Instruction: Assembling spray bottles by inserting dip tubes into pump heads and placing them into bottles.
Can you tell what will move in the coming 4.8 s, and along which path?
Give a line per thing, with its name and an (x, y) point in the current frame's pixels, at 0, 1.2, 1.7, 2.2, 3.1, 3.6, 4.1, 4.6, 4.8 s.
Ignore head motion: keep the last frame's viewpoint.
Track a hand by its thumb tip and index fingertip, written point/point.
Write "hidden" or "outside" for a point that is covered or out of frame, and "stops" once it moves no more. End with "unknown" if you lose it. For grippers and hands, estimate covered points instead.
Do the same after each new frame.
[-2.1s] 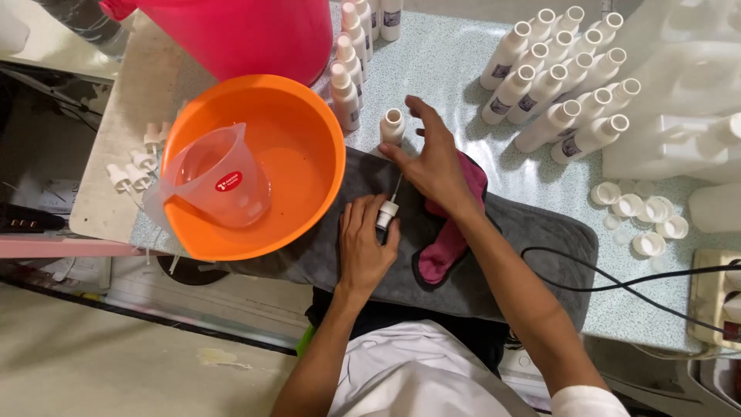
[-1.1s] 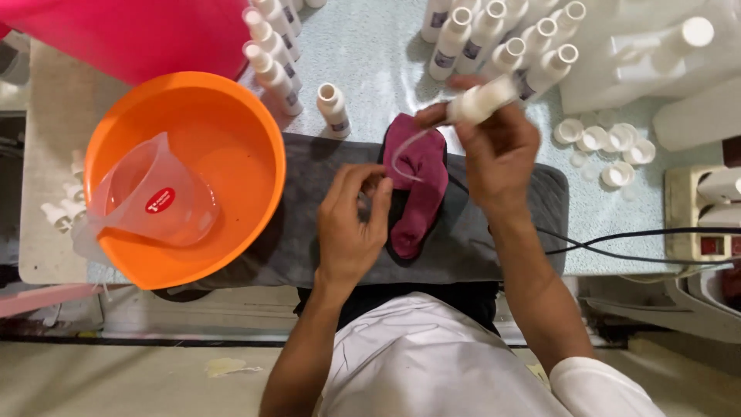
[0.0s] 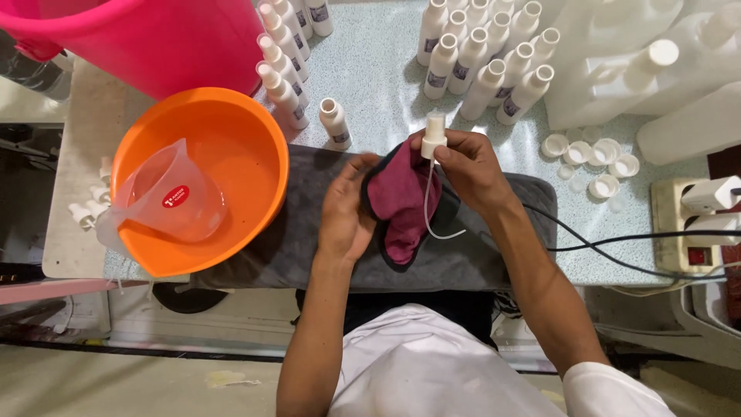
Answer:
white spray pump head with dip tube: (434, 139) (438, 164) (408, 161) (386, 163) (394, 176) (404, 179) (404, 177) (401, 163) (397, 160)
magenta and dark grey cloth: (401, 199) (424, 206) (403, 202) (393, 209) (393, 204) (397, 214) (399, 209) stops
left hand: (368, 172)/(373, 159) (410, 146)/(415, 177) (386, 137)/(392, 181) (376, 142)/(383, 171) (392, 170)/(386, 184) (390, 160)/(383, 187) (398, 166)/(387, 180) (397, 150)/(396, 161) (388, 148)/(386, 171)
right hand: (436, 150)/(417, 142) (438, 175)/(433, 166) (401, 173)/(402, 163) (374, 176)/(378, 175) (380, 173)/(376, 168) (391, 184)/(377, 170) (387, 182)/(385, 178) (391, 171)/(383, 171) (390, 168)/(388, 173)

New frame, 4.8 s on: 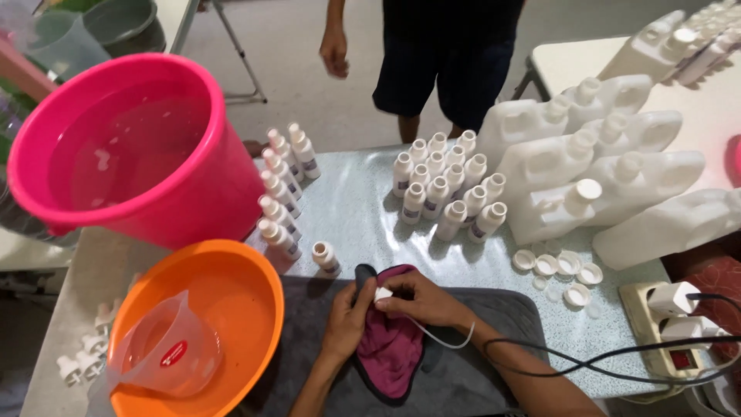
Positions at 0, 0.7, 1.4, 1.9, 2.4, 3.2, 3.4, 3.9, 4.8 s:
left hand: (374, 281)/(374, 301) (375, 288)/(376, 301) (367, 276)/(375, 304) (379, 283)/(380, 301) (363, 280)/(388, 292) (370, 268)/(377, 298) (372, 267)/(379, 294) (358, 282)/(372, 311) (370, 286)/(373, 310)
right hand: (376, 303)/(376, 305) (368, 308)/(370, 312) (377, 294)/(379, 310) (370, 310)/(375, 309) (384, 289)/(380, 303) (389, 284)/(377, 293) (384, 289)/(385, 301) (374, 312)/(389, 322) (377, 304)/(382, 319)

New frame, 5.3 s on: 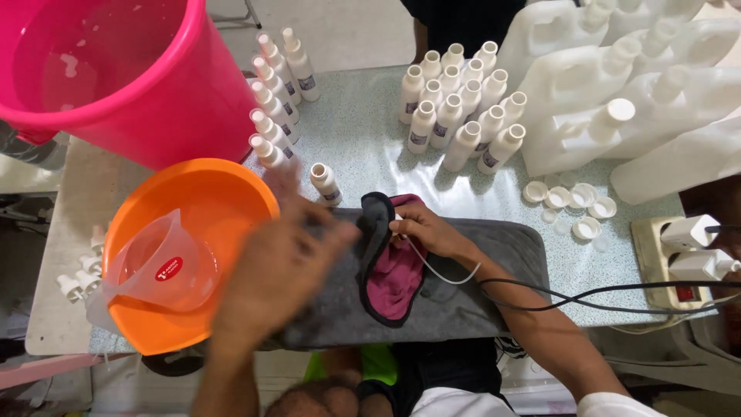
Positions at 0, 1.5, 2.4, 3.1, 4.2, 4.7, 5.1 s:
white spray pump head with dip tube: (398, 220) (402, 220) (383, 206) (388, 217) (384, 228) (389, 224) (390, 222)
left hand: (352, 229)/(313, 168) (402, 240)/(381, 236) (346, 206)/(363, 227) (372, 211)/(377, 204) (375, 210)/(380, 212) (378, 214)/(380, 211) (380, 216)/(381, 214)
right hand: (387, 223)/(394, 241) (393, 222)/(396, 234) (383, 214)/(390, 233) (377, 223)/(390, 240) (376, 239)/(385, 247) (379, 229)/(387, 242) (381, 227)/(387, 243)

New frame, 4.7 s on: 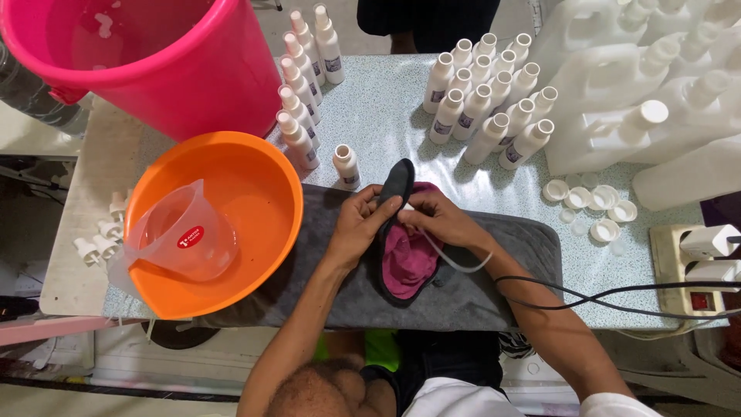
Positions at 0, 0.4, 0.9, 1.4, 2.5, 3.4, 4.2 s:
left hand: (398, 199)/(400, 197) (401, 201)/(401, 199) (395, 203)/(396, 199) (393, 203)/(396, 205) (395, 206)/(395, 204) (395, 203)/(398, 200) (394, 201)/(389, 209)

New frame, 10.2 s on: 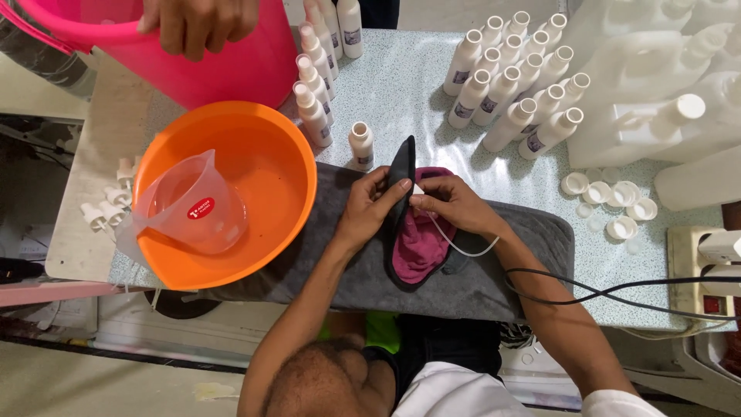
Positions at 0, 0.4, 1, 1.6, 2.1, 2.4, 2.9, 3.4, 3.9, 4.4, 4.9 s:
left hand: (404, 184)/(406, 181) (412, 186)/(415, 176) (408, 181)/(407, 193) (402, 178)/(406, 199) (408, 185)/(408, 188) (405, 182)/(412, 178) (405, 183)/(403, 186) (414, 186)/(404, 187) (400, 182)/(403, 179) (392, 179)/(401, 174) (401, 172)/(397, 174)

